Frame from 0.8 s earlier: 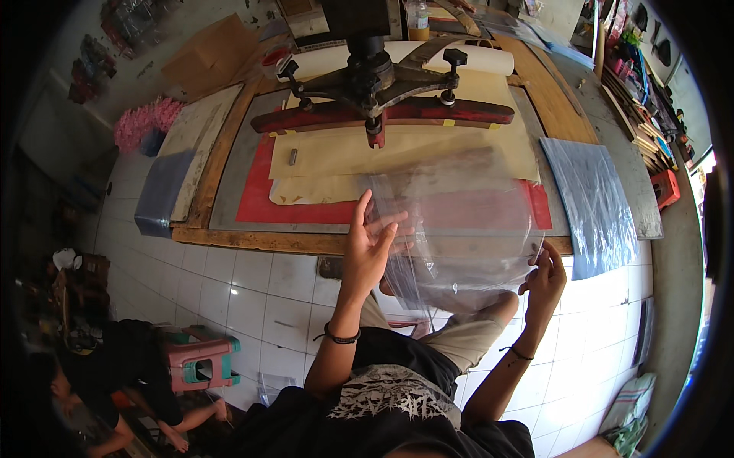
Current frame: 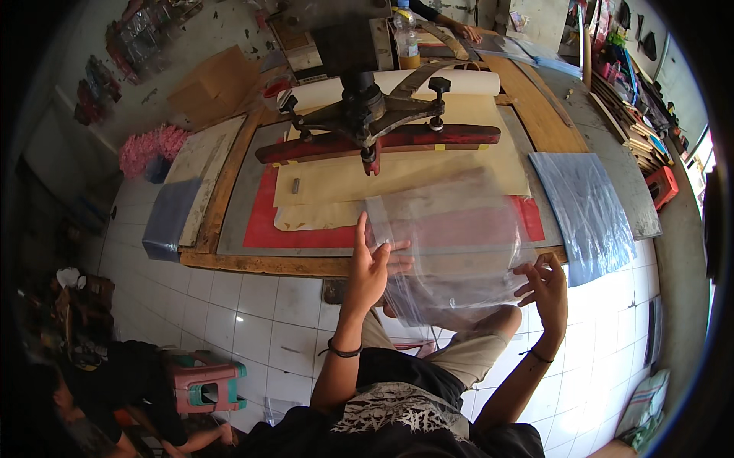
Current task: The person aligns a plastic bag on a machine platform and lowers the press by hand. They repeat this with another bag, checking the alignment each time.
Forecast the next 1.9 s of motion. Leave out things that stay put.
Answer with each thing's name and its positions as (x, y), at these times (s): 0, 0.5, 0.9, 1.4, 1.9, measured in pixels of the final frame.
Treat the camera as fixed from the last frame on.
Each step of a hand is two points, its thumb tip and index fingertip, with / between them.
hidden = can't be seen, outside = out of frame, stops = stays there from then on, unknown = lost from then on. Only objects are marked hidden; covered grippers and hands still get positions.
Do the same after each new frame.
left hand: (388, 243)/(365, 215) (400, 246)/(380, 223) (403, 242)/(388, 225) (380, 231)/(382, 237) (377, 234)/(378, 233)
right hand: (528, 265)/(535, 268) (534, 266)/(531, 255) (534, 271)/(532, 260) (537, 270)/(535, 261) (534, 257)/(536, 251)

